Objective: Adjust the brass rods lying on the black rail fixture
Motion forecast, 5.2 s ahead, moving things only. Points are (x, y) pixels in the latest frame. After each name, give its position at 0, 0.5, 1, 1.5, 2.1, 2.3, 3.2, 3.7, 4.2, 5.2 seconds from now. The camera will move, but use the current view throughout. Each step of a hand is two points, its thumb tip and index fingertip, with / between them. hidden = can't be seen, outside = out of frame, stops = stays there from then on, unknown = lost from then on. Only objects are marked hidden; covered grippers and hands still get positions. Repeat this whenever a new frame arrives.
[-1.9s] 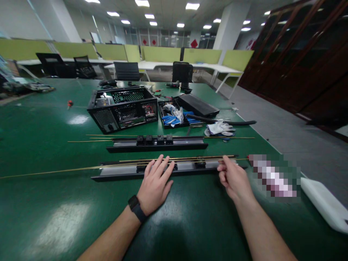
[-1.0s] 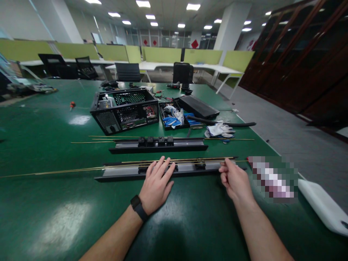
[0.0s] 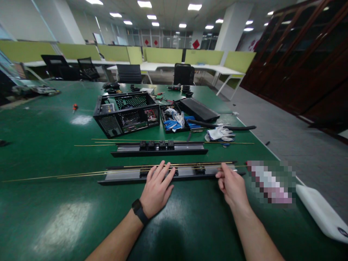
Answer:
long thin brass rod: (174, 169) (182, 169) (192, 169) (203, 169) (211, 169) (212, 170) (220, 169) (227, 168) (229, 168) (209, 170)
right hand: (221, 162)/(219, 169) (220, 163)/(220, 169) (226, 162)/(225, 169) (229, 163)/(228, 170) (227, 163)/(225, 168) (215, 166)/(214, 172) (225, 166)/(226, 170) (232, 166)/(232, 169) (233, 164)/(234, 169) (216, 166)/(216, 170)

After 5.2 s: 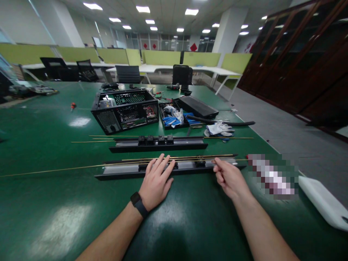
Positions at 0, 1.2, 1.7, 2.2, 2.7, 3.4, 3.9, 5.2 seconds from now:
long thin brass rod: (209, 161) (185, 162) (160, 163) (147, 163) (139, 163) (131, 163) (125, 163) (120, 164)

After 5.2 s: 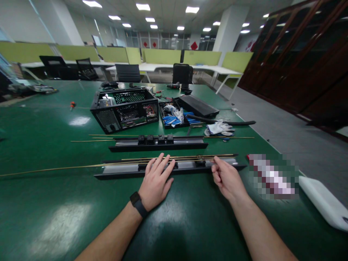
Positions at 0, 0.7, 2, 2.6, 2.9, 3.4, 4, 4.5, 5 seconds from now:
long thin brass rod: (120, 164) (114, 164) (103, 164) (103, 164) (114, 163) (124, 163) (134, 163) (135, 163) (132, 162)
right hand: (214, 156)/(213, 161) (211, 157)/(210, 162) (205, 159)/(205, 162) (205, 157)/(206, 160) (215, 155)/(217, 161) (222, 154)/(224, 160) (229, 152)/(229, 160) (228, 153)/(228, 160) (225, 154)/(225, 160)

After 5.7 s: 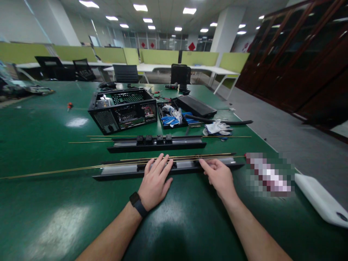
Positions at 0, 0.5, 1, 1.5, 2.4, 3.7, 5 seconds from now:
long thin brass rod: (128, 164) (125, 164) (128, 163) (147, 161) (164, 161) (186, 160) (206, 158)

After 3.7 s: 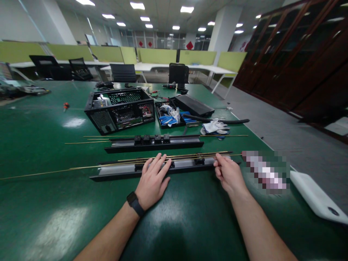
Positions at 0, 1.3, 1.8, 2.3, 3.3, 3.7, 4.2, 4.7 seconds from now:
long thin brass rod: (184, 159) (204, 157) (209, 156) (212, 157) (216, 156) (208, 157) (206, 157) (195, 158)
right hand: (215, 151)/(218, 159) (220, 150)/(222, 160) (219, 151)/(221, 158) (220, 150)/(222, 158) (223, 151)/(228, 159) (210, 153)/(215, 161) (215, 152)/(218, 159) (215, 151)/(218, 159)

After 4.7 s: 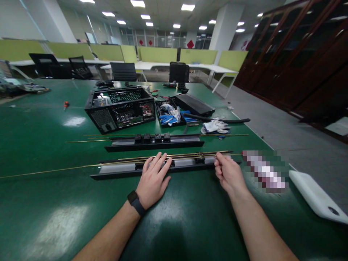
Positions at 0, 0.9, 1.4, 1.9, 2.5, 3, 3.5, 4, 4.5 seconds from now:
long thin brass rod: (196, 157) (170, 159) (150, 160) (142, 160) (154, 160) (167, 159) (172, 158) (182, 158) (198, 156)
right hand: (216, 151)/(218, 158) (212, 152)/(215, 160) (210, 153)/(211, 160) (208, 154)/(209, 160) (216, 151)/(218, 158) (224, 150)/(226, 156) (224, 149)/(225, 156) (225, 149)/(227, 157) (233, 148)/(234, 156)

